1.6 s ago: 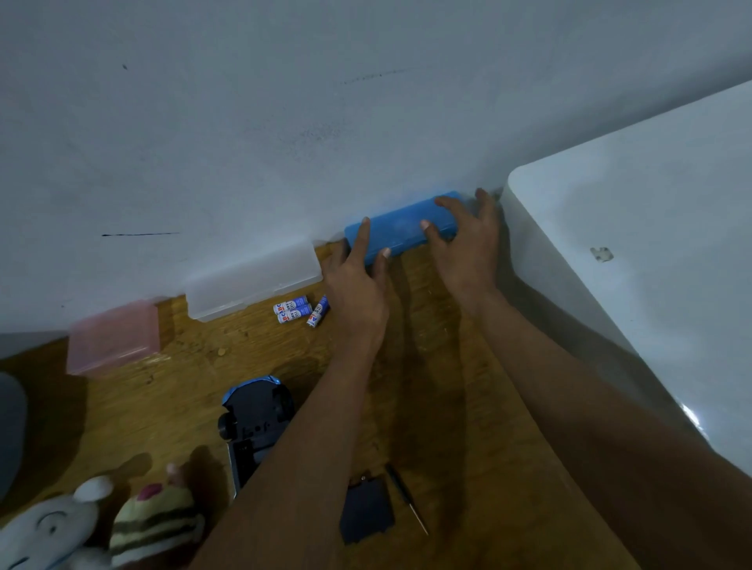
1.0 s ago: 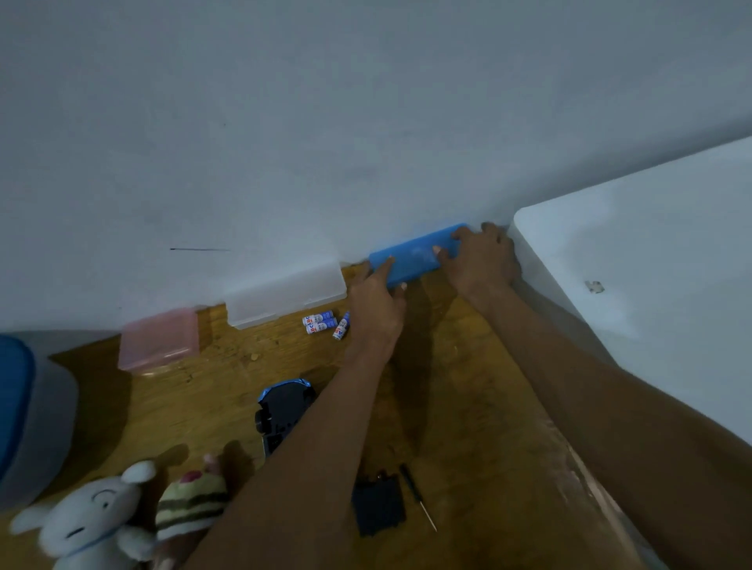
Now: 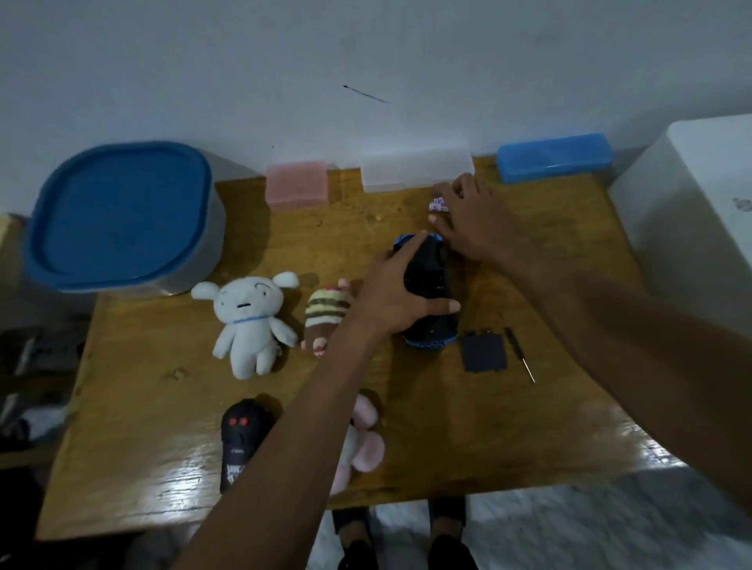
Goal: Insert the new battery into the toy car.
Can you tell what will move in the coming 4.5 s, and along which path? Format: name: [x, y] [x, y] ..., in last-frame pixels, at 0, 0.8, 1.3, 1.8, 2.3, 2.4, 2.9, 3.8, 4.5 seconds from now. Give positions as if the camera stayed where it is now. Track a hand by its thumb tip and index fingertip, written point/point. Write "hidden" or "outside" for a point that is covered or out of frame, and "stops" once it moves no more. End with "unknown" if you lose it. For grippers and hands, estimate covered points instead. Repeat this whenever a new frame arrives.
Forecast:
blue toy car: [427, 290] [425, 288] [426, 286] [417, 279] [423, 265] [425, 265] [415, 259] [422, 258] [425, 259]
blue and white battery: hidden [452, 221] [449, 221] [445, 220] [439, 220] [431, 224] [423, 235] [418, 246] [421, 244]
blue and white battery: [439, 202] hidden hidden hidden [451, 197] [450, 202] [445, 217] hidden hidden
blue and white battery: [439, 208] hidden hidden hidden [460, 203] [460, 210] [454, 224] hidden hidden
left hand: [458, 302]/[421, 231] [467, 321]/[418, 231] [472, 319]/[417, 230] [458, 315]/[402, 227] [455, 292]/[397, 204] [451, 294]/[401, 202] [430, 295]/[395, 194] [443, 295]/[407, 198] [438, 298]/[404, 193]
right hand: [434, 214]/[440, 193] [434, 214]/[467, 188] [429, 227]/[440, 211] [465, 208]/[465, 230] [427, 191]/[443, 213] [425, 200]/[438, 215] [413, 232]/[422, 235] [431, 236]/[442, 246] [474, 212]/[456, 237]

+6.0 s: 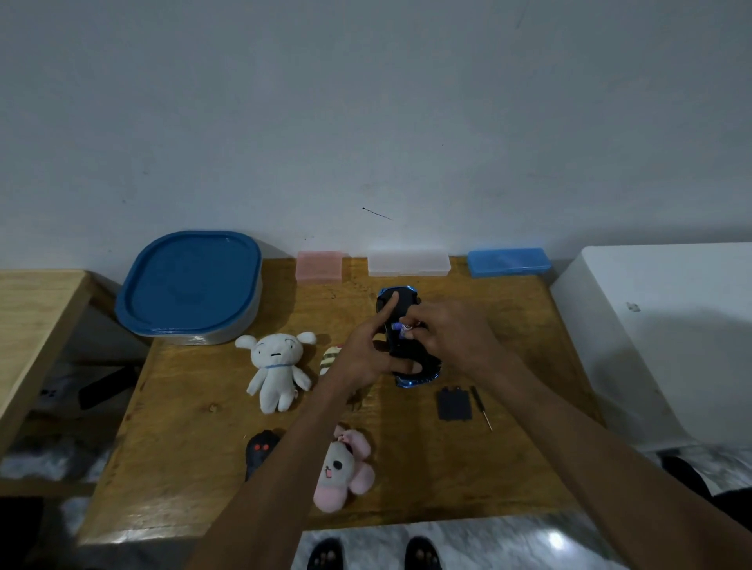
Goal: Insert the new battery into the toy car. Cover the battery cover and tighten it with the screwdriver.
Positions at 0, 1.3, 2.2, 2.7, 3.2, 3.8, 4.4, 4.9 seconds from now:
blue toy car: [408, 337] [422, 341] [411, 337] [406, 331] [402, 330] [404, 325] [419, 323] [419, 334]
blue and white battery: [402, 326] [419, 328] [408, 326] [403, 320] [403, 319] [405, 315] [417, 313] [418, 324]
blue and white battery: hidden hidden [425, 318] [418, 329] [409, 337] [409, 334] [421, 332] [421, 343]
left hand: [414, 372]/[400, 298] [429, 374]/[414, 300] [417, 374]/[403, 300] [417, 364]/[396, 292] [416, 365]/[393, 295] [421, 362]/[396, 292] [427, 361]/[409, 289] [426, 371]/[410, 299]
right hand: [408, 329]/[408, 322] [435, 322]/[422, 306] [424, 320]/[403, 305] [422, 327]/[427, 316] [416, 334]/[420, 331] [417, 329]/[420, 333] [452, 374]/[454, 372] [447, 403]/[448, 392]

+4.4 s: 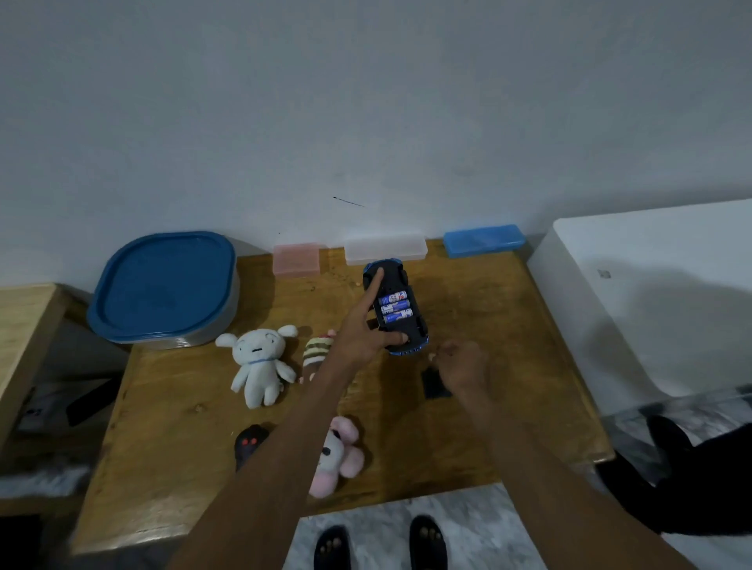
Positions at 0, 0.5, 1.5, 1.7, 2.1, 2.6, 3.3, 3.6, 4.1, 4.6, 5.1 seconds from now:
blue toy car: [396, 307] [397, 318] [376, 305] [375, 305] [377, 307] [383, 305] [395, 311] [399, 318] [413, 332] [401, 318] [390, 310]
black battery cover: [436, 383] [430, 386] [370, 299] [370, 300] [373, 303] [378, 301] [392, 307] [399, 314] [417, 331] [404, 317] [387, 308]
small black-handled screwdriver: [463, 385] [463, 385] [463, 385] [463, 385] [463, 385] [463, 385] [463, 385] [463, 385] [459, 374] [441, 271] [408, 273]
left hand: [406, 343]/[383, 274] [406, 353]/[385, 284] [377, 341]/[368, 272] [378, 341]/[369, 272] [381, 345]/[373, 275] [387, 340]/[378, 275] [400, 344]/[390, 282] [405, 350]/[394, 287] [416, 362]/[407, 302] [404, 349]/[397, 297] [391, 342]/[382, 290]
right hand: [433, 355]/[436, 352] [431, 383]/[432, 372] [387, 283]/[383, 277] [383, 284]/[379, 279] [385, 289]/[382, 282] [386, 286]/[385, 281] [407, 284]/[411, 277] [453, 325]/[456, 323] [465, 378]/[460, 379] [447, 267]/[448, 264] [415, 269]/[416, 266]

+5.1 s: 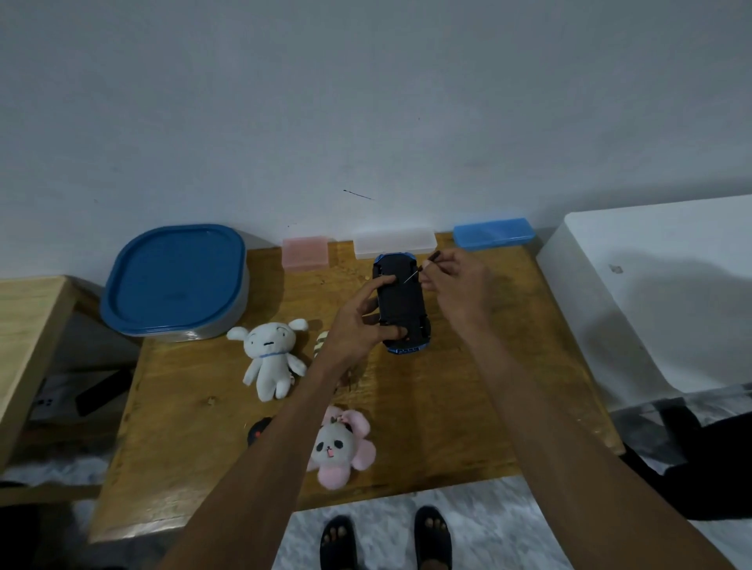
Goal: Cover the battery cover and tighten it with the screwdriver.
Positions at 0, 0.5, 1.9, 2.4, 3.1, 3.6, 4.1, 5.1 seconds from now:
blue toy car: [402, 303] [405, 307] [413, 312] [423, 311] [429, 313] [428, 313] [427, 318] [435, 327]
black battery cover: [402, 302] [405, 306] [413, 311] [423, 310] [429, 312] [428, 312] [427, 316] [438, 324]
small black-handled screwdriver: [423, 267] [428, 271] [427, 263] [435, 260] [442, 262] [441, 263] [444, 271] [525, 258]
left hand: [403, 336]/[394, 283] [403, 340]/[396, 288] [413, 341]/[405, 289] [425, 340]/[414, 287] [429, 342]/[417, 288] [428, 343]/[415, 289] [431, 346]/[416, 294] [433, 302]/[427, 275]
right hand: [428, 262]/[429, 259] [436, 266]/[435, 265] [423, 261]/[436, 252] [433, 259]/[441, 247] [436, 260]/[446, 245] [435, 261]/[445, 247] [432, 267]/[450, 264] [515, 243]/[529, 244]

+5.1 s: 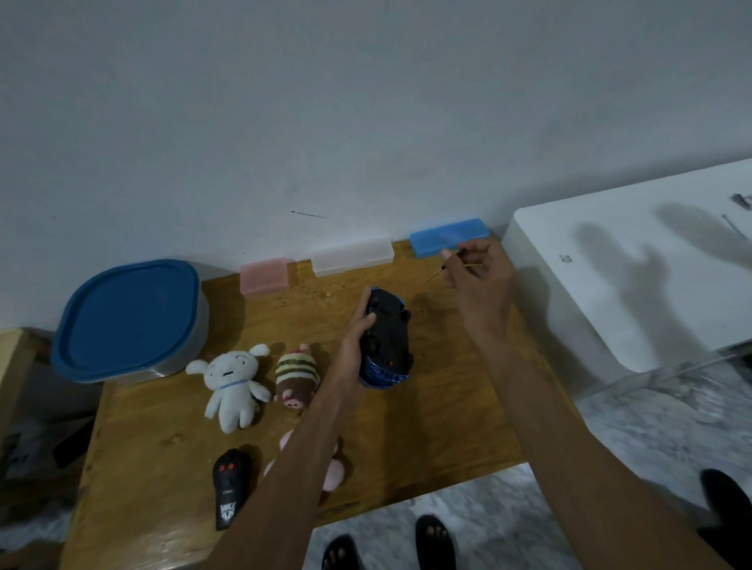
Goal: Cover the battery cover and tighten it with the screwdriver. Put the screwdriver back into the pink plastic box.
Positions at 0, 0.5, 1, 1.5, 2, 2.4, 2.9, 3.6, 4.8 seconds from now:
blue toy car: [385, 338] [395, 346] [394, 349] [392, 354] [382, 365] stops
small black-handled screwdriver: [445, 266] [451, 269] [451, 282] [458, 282] [356, 249] [286, 263] [271, 277] [260, 250] [264, 278]
left hand: [381, 314]/[375, 288] [415, 334]/[381, 289] [421, 346]/[382, 319] [429, 347]/[379, 316] [322, 282]/[278, 267] [267, 289]/[240, 262] [256, 294]/[248, 271] [249, 290]/[224, 253] [253, 287]/[212, 250]
right hand: [448, 249]/[462, 248] [454, 254]/[466, 254] [455, 267]/[462, 263] [453, 277]/[459, 280] [361, 252]/[354, 246] [285, 268]/[281, 262] [276, 280]/[272, 277] [271, 253]/[269, 248] [273, 261]/[276, 252]

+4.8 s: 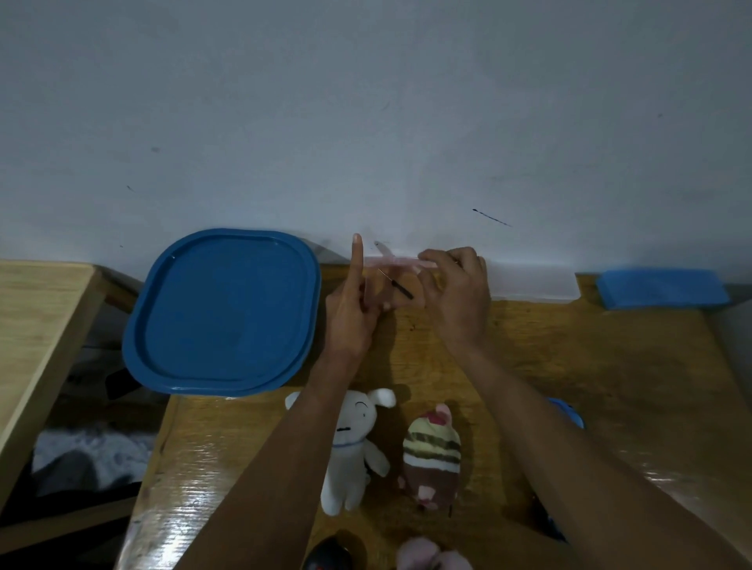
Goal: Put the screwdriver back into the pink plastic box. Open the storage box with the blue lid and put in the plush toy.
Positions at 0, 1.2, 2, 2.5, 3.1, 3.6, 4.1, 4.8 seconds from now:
blue storage box lid: [222, 311] [222, 311] [232, 311] [228, 303] [122, 417] outside outside outside
left hand: [380, 294]/[347, 238] [376, 258]/[359, 221] [210, 336]/[148, 284] [214, 331]/[134, 281] [87, 493]/outside outside outside/[126, 521] [368, 463]/[341, 393]
right hand: [421, 269]/[425, 256] [393, 249]/[403, 235] [227, 337]/[307, 280] [236, 316]/[312, 263] [148, 442]/[241, 351] outside/[269, 514] [247, 537]/[296, 466] [389, 458]/[431, 402]

